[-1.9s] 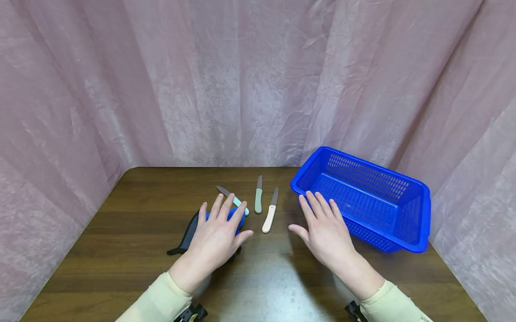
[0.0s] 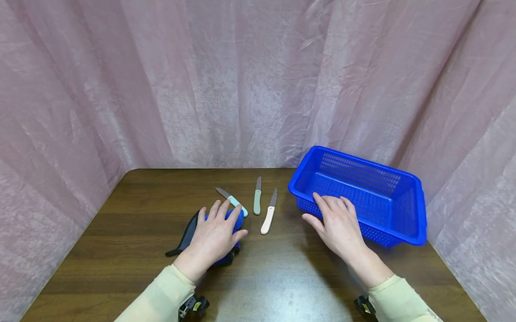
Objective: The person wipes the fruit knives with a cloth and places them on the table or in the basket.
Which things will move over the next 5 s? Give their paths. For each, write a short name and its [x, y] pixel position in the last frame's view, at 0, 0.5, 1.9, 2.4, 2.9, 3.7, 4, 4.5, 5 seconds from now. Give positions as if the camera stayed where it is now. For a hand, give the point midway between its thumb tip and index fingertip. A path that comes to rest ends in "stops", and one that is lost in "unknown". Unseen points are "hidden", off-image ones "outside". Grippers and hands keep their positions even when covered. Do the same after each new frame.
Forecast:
blue plastic basket: [360, 196] [356, 190] [348, 178] stops
left hand: [242, 218] [239, 219] [238, 222] [236, 224] [236, 226] [235, 227] [234, 227] [232, 221] [236, 218]
right hand: [306, 205] [309, 203] [318, 200] [320, 201] [321, 203] [314, 198] [308, 200] [296, 204] [281, 211]

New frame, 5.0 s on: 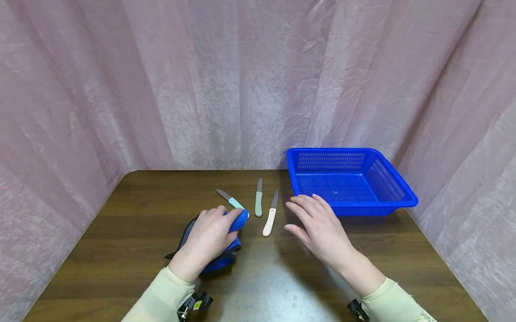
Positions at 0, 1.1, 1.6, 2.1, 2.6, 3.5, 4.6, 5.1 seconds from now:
cream-handled fruit knife: [272, 213] [272, 213] [272, 213] [270, 214] [273, 219] [280, 227] stops
right hand: [284, 214] [264, 232] [263, 239] [265, 242] [269, 248] [281, 248] [281, 233] [286, 232]

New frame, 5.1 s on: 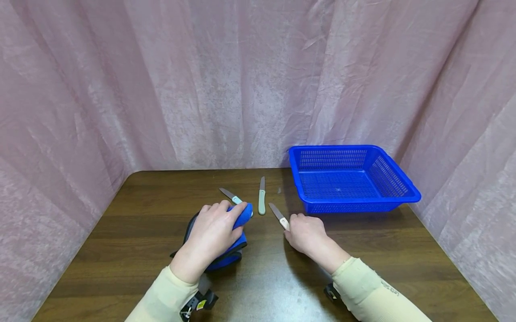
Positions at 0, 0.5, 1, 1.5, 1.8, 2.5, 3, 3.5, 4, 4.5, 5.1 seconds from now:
cream-handled fruit knife: [285, 224] [288, 225] [289, 221] [281, 213] [277, 210] [270, 208] stops
left hand: [242, 214] [242, 214] [243, 212] [244, 206] [242, 203] [245, 205] [251, 211] [252, 213] [251, 213] [246, 209] [241, 206]
right hand: [289, 230] [296, 230] [298, 225] [289, 217] [284, 213] [278, 212] stops

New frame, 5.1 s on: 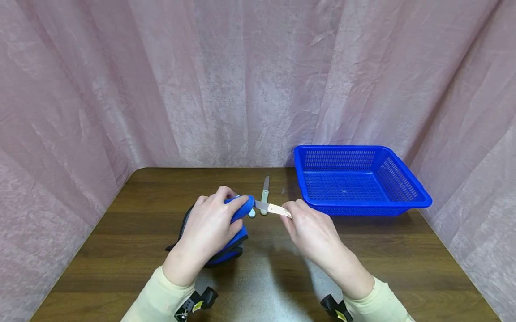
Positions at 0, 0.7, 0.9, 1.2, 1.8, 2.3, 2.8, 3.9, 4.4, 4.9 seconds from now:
blue cloth with black trim: [216, 232] [212, 229] [210, 228] [208, 228] [216, 229] [227, 236] [228, 238] [221, 234] [218, 233] [215, 231]
left hand: [242, 207] [236, 203] [235, 203] [233, 202] [241, 204] [253, 213] [254, 215] [247, 210] [244, 208] [239, 205]

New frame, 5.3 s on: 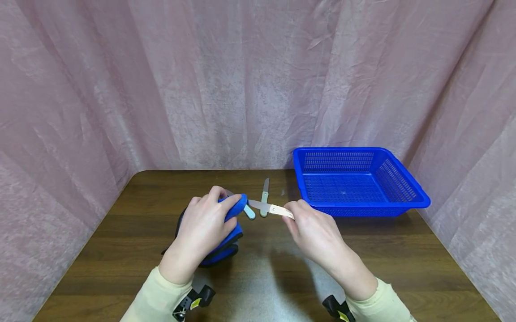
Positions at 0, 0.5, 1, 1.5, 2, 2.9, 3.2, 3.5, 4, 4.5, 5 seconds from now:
blue cloth with black trim: [211, 230] [209, 229] [210, 226] [212, 228] [212, 228] [214, 229] [218, 231] [223, 236] [230, 239] stops
left hand: [235, 205] [232, 203] [233, 201] [234, 202] [236, 202] [238, 203] [242, 206] [249, 211] [256, 215] stops

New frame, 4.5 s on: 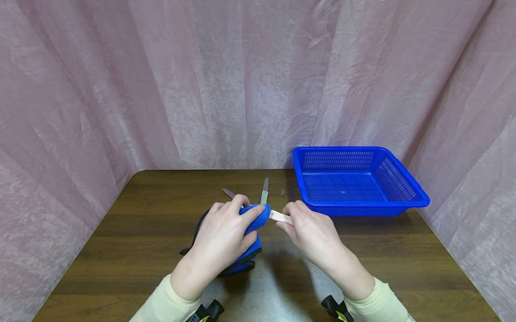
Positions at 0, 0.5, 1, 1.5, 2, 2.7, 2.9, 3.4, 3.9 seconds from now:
blue cloth with black trim: [231, 240] [231, 240] [227, 239] [224, 237] [220, 235] [215, 232] [214, 232] [211, 231] [209, 228]
left hand: [258, 217] [257, 217] [253, 215] [250, 213] [245, 210] [240, 207] [239, 206] [235, 204] [233, 201]

